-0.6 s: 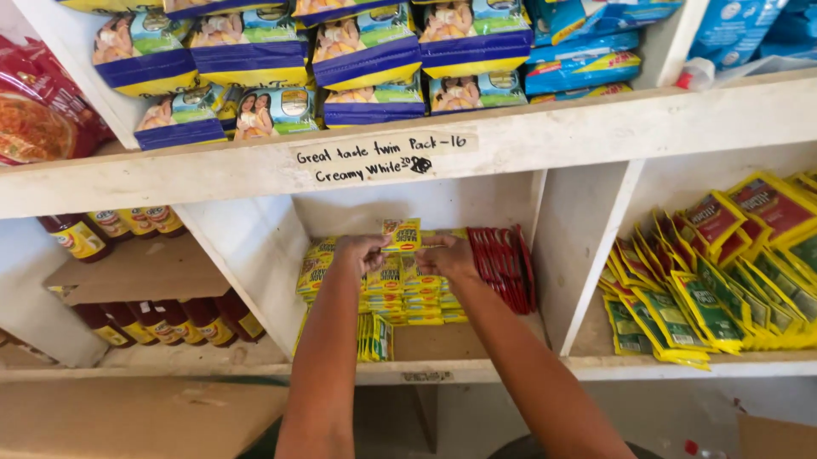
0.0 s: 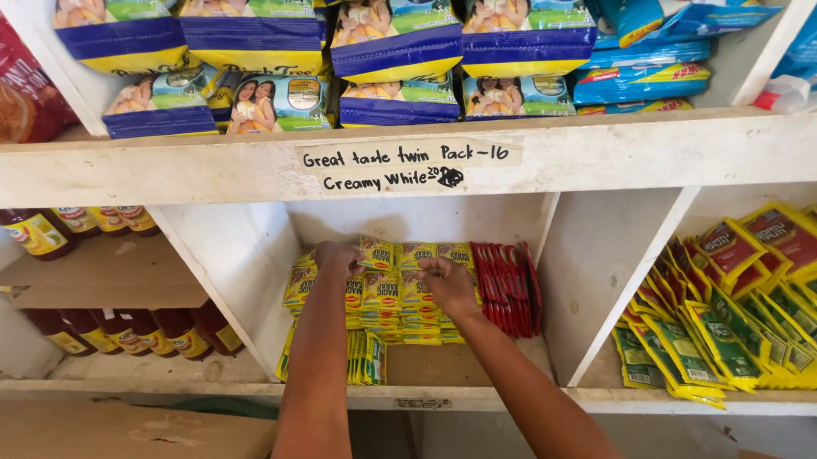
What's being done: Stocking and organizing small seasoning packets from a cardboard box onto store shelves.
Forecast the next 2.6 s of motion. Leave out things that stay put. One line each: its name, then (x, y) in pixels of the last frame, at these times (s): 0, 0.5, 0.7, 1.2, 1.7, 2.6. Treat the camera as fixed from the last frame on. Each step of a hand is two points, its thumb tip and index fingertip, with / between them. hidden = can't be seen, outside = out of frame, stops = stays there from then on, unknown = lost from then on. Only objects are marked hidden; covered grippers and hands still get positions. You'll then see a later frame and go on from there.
left hand: (364, 252)/(357, 255) (361, 251)/(352, 253) (358, 244)/(349, 240) (269, 313)/(265, 294) outside outside
right hand: (419, 275)/(419, 268) (424, 283)/(423, 275) (426, 289)/(426, 280) (376, 367)/(375, 349) outside outside

